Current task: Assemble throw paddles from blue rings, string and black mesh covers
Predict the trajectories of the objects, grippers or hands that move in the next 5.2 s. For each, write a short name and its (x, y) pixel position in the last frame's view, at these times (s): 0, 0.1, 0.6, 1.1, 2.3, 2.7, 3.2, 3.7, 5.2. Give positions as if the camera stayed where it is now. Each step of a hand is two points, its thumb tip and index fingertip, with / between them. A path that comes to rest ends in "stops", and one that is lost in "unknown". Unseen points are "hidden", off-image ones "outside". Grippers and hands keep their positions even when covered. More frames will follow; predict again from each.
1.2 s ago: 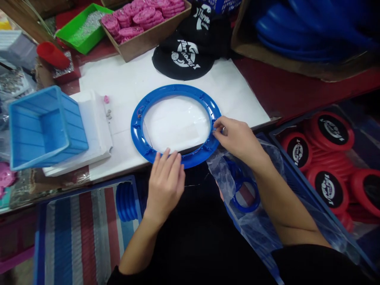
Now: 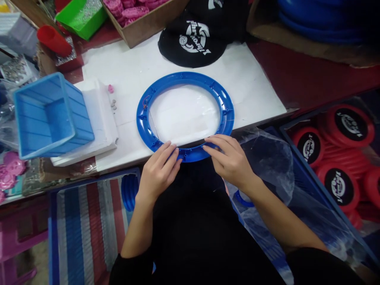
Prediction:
thin string: (191, 146) (191, 147) (191, 147) (186, 148) (187, 147) (187, 148) (193, 147) (212, 135) (210, 141)
left hand: (178, 161)/(182, 151) (178, 161)/(181, 151) (176, 162)/(182, 151) (176, 162)/(180, 150) (183, 163)/(189, 151) (183, 163)/(190, 152) (182, 162)/(189, 151) (195, 151)/(199, 145) (205, 148)/(210, 145)
right hand: (214, 151)/(200, 149) (214, 150)/(200, 149) (213, 153)/(200, 150) (204, 156)/(191, 151) (203, 155)/(190, 153) (203, 155)/(191, 154) (216, 149)/(202, 147) (226, 121)/(219, 122) (219, 146)/(205, 147)

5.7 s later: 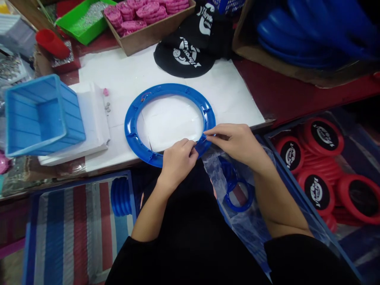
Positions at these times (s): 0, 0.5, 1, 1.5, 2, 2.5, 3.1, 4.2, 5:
left hand: (190, 148)/(195, 147) (191, 148)/(195, 148) (190, 149)/(195, 149) (196, 148)/(196, 148) (198, 142)/(198, 143) (194, 145)/(194, 149) (192, 148)/(193, 151) (199, 144)/(203, 141) (190, 148)/(196, 147)
right hand: (207, 137)/(200, 137) (205, 137)/(207, 140) (202, 139)/(211, 143) (205, 140)/(210, 144) (207, 140)/(208, 143) (205, 133)/(206, 137) (206, 135)/(206, 139) (206, 140)/(211, 146) (204, 134)/(199, 139)

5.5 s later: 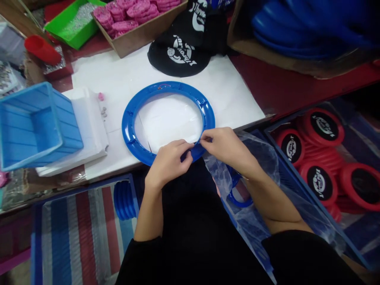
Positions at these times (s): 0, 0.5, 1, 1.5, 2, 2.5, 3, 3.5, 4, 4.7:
thin string: (198, 142) (200, 139) (202, 136) (201, 137) (201, 137) (201, 136) (201, 137) (205, 133) (207, 136) (204, 135)
left hand: (190, 152)/(196, 150) (196, 144)/(195, 145) (194, 144)/(195, 146) (193, 145)/(195, 148) (193, 146)/(196, 148) (193, 146)/(195, 147) (194, 147)/(197, 147) (198, 142)/(200, 142) (201, 141)/(200, 140) (199, 145)/(199, 147)
right hand: (204, 139)/(202, 146) (204, 139)/(203, 148) (208, 132)/(206, 137) (204, 133)/(209, 136) (206, 133)/(209, 138) (204, 133)/(210, 135) (207, 136)/(214, 141) (213, 139)/(212, 143) (209, 136)/(213, 139) (207, 132)/(210, 136)

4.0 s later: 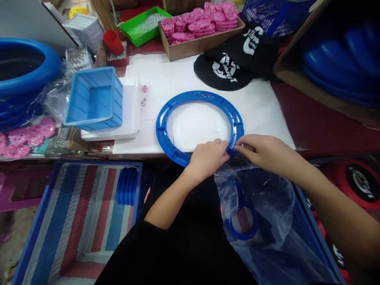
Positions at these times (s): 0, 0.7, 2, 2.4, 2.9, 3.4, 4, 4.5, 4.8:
thin string: (232, 148) (228, 146) (227, 150) (227, 150) (223, 148) (222, 149) (223, 149) (222, 149) (230, 149)
left hand: (224, 150)/(222, 150) (220, 153)/(219, 156) (218, 157)/(217, 161) (220, 156)/(218, 157) (214, 155)/(216, 157) (213, 155)/(217, 157) (214, 154)/(217, 156) (215, 154)/(218, 157) (223, 150)/(219, 151)
right hand: (235, 148)/(236, 152) (233, 144)/(234, 149) (232, 146)/(232, 150) (230, 151)/(229, 158) (230, 145)/(230, 151) (228, 146)/(227, 148) (228, 147)/(227, 156) (227, 148)/(230, 154) (230, 149)/(231, 154)

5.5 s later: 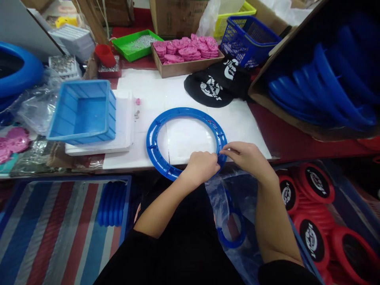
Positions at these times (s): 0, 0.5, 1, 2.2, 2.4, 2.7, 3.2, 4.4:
thin string: (219, 154) (218, 154) (216, 160) (210, 166) (210, 164) (209, 163) (208, 165) (212, 161)
left hand: (214, 161)/(211, 160) (213, 161)/(211, 162) (211, 168)/(209, 167) (200, 173)/(202, 175) (200, 172)/(201, 174) (200, 172)/(200, 174) (202, 171)/(202, 175) (206, 169)/(202, 173)
right hand: (222, 151)/(222, 154) (220, 149)/(219, 153) (220, 160)/(218, 164) (215, 166)/(214, 169) (214, 164)/(216, 167) (214, 161)/(216, 166) (214, 163)/(216, 170) (218, 158)/(216, 162)

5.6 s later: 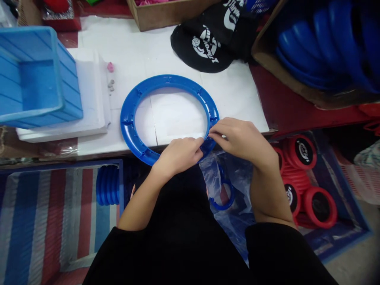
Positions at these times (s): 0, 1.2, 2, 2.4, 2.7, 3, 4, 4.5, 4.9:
blue plastic ring: (170, 120) (178, 114) stops
left hand: (198, 148)/(198, 149) (192, 149)/(191, 153) (194, 149)/(203, 148) (195, 150)/(204, 149) (194, 149)/(204, 149) (193, 147)/(202, 142) (193, 148)/(198, 143) (192, 147)/(195, 145) (189, 152)/(188, 147)
right hand: (213, 134)/(212, 138) (206, 136)/(203, 146) (217, 138)/(202, 142) (218, 141)/(210, 140) (212, 142)/(203, 141) (210, 143)/(203, 142) (204, 144)/(194, 149) (211, 144)/(200, 147) (210, 143)/(203, 145)

